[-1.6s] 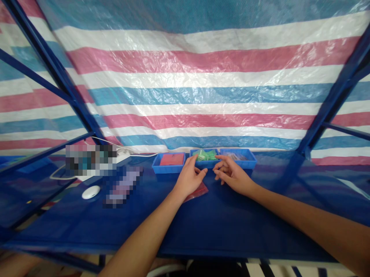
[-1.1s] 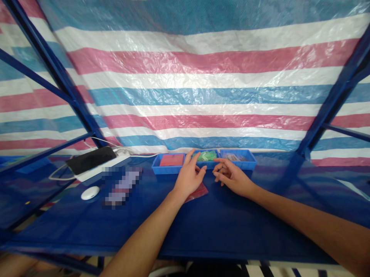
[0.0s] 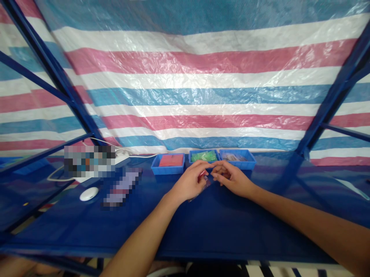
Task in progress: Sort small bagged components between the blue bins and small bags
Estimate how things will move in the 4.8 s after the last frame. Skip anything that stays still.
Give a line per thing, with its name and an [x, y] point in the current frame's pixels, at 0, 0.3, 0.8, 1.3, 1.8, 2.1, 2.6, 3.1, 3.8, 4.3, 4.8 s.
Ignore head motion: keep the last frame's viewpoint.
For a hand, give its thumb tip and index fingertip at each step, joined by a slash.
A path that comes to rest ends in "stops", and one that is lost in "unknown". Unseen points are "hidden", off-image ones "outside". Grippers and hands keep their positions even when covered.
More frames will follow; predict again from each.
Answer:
small pink component bag: [203, 179] [209, 183] [212, 178] [212, 174] [210, 171] [213, 172] [213, 171] [212, 171] [212, 168] [214, 165] [213, 169]
left hand: [202, 180]/[217, 166] [212, 177]/[222, 165] [209, 170]/[207, 158] [210, 169]/[209, 161] [209, 170]/[208, 170] [210, 171]/[209, 170] [208, 168]/[208, 168] [207, 168]/[206, 169] [218, 179]/[214, 172] [208, 165]/[210, 166] [209, 168]/[210, 168]
right hand: [215, 175]/[212, 167] [214, 178]/[211, 171] [218, 169]/[216, 162] [218, 168]/[219, 171] [218, 169]/[216, 170] [216, 171]/[215, 173] [218, 170]/[215, 170] [218, 170]/[215, 171] [220, 168]/[216, 173] [220, 165]/[223, 157] [220, 165]/[221, 167]

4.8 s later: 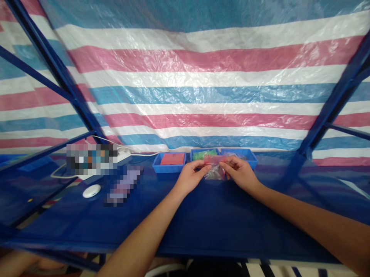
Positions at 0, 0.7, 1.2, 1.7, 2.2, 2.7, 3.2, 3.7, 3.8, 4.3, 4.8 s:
small pink component bag: [215, 168] [215, 167] [212, 163] [215, 176] [179, 151] [176, 158] stops
left hand: [211, 167]/[212, 167] [215, 173]/[210, 164] [209, 166]/[204, 159] [214, 173]/[214, 172] [175, 154]/[170, 139] [173, 159]/[171, 154] [184, 161]/[188, 161] [186, 165]/[187, 160] [185, 163]/[187, 159] [188, 169]/[186, 158] [190, 160]/[189, 152]
right hand: [222, 164]/[222, 165] [219, 168]/[222, 167] [221, 165]/[221, 164] [219, 171]/[218, 169] [221, 164]/[219, 168] [221, 165]/[218, 169] [221, 165]/[219, 170] [221, 165]/[218, 171] [220, 167]/[218, 172] [220, 168]/[218, 174] [224, 170]/[218, 166]

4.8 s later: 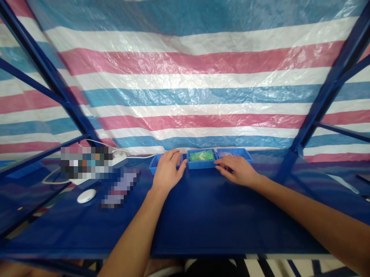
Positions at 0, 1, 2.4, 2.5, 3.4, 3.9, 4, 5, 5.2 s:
blue plastic bin: [234, 156] [240, 153] [226, 170] [226, 170] [223, 169] [218, 169] [215, 170] [241, 146] [245, 145]
bunch of clear component bags: [228, 155] [237, 151] [222, 170] [221, 170] [212, 176] [211, 181] [210, 183] [216, 183] [216, 183]
left hand: [186, 161]/[185, 154] [212, 181]/[213, 170] [221, 194]/[210, 161] [222, 195]/[211, 162] [223, 198]/[213, 158] [225, 197]/[224, 165] [226, 196]/[225, 168] [221, 196]/[224, 179] [220, 196]/[224, 180]
right hand: [219, 170]/[214, 166] [244, 156]/[251, 138] [236, 178]/[237, 144] [236, 177]/[237, 144] [228, 186]/[225, 153] [228, 183]/[222, 156] [228, 185]/[219, 161] [248, 154]/[244, 142] [246, 154]/[245, 145]

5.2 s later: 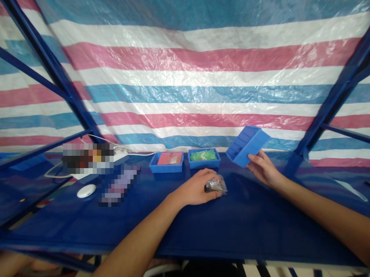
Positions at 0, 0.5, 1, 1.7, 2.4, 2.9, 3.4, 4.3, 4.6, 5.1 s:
blue plastic bin: [247, 146] [242, 149] [242, 158] [235, 158] [243, 160] stops
blue plastic bin: [203, 158] [203, 158] [203, 158] [203, 158] [201, 158] [219, 156] [224, 167] [227, 169] [222, 168] [223, 169]
bunch of clear component bags: [216, 185] [215, 185] [214, 187] [216, 189] [214, 188] [203, 180] [203, 180] [202, 179] [205, 185] [190, 173]
bunch of green component bags: [203, 155] [203, 155] [203, 155] [203, 155] [202, 156] [222, 154] [226, 166] [227, 167] [221, 168] [214, 172]
left hand: [220, 197]/[224, 182] [217, 196]/[221, 182] [223, 202]/[219, 185] [227, 206]/[221, 187] [218, 198]/[220, 187] [208, 188]/[209, 180] unknown
right hand: [249, 156]/[248, 146] [246, 156]/[248, 143] [250, 157]/[249, 146] [230, 167]/[223, 157] [212, 167]/[203, 143] [228, 168]/[233, 140] [235, 177]/[237, 146] [239, 174]/[242, 139] [235, 171]/[244, 136] [226, 176]/[228, 146]

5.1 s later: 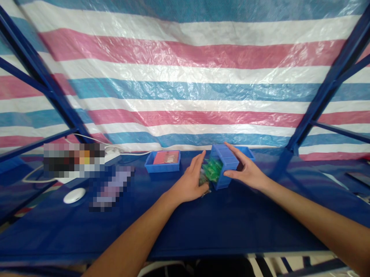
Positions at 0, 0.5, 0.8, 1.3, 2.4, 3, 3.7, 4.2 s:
blue plastic bin: [224, 165] [227, 169] [234, 165] [247, 160] hidden [212, 154] [206, 158] [207, 158]
bunch of green component bags: [212, 169] [214, 184] [219, 183] [222, 184] stops
left hand: [208, 186]/[206, 152] [222, 204]/[225, 172] [222, 203]/[224, 173] [216, 183]/[211, 164] [210, 176]/[208, 169] [204, 167]/[202, 170] [201, 164]/[200, 168] [206, 169]/[205, 164]
right hand: [226, 173]/[226, 143] [225, 176]/[225, 146] [232, 169]/[230, 143] [244, 159]/[241, 138] unknown

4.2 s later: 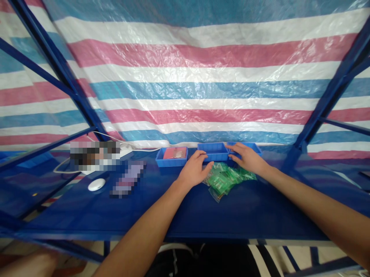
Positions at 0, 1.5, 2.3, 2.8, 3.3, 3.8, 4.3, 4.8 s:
small pink component bag: [177, 153] [187, 151] [188, 152] [182, 152] [183, 152] [184, 152] [185, 152] [189, 136]
blue plastic bin: [172, 158] [184, 157] [183, 159] [179, 158] stops
stack of pink-red bags: [174, 154] [186, 153] [186, 153] [181, 154] [181, 154] [182, 153] [184, 153] [187, 140]
left hand: [212, 163]/[211, 158] [188, 153]/[184, 149] [193, 148]/[175, 146] [190, 149]/[172, 141] [191, 150]/[174, 141] [191, 150]/[176, 143] [189, 150]/[182, 142] [189, 132]/[187, 122]

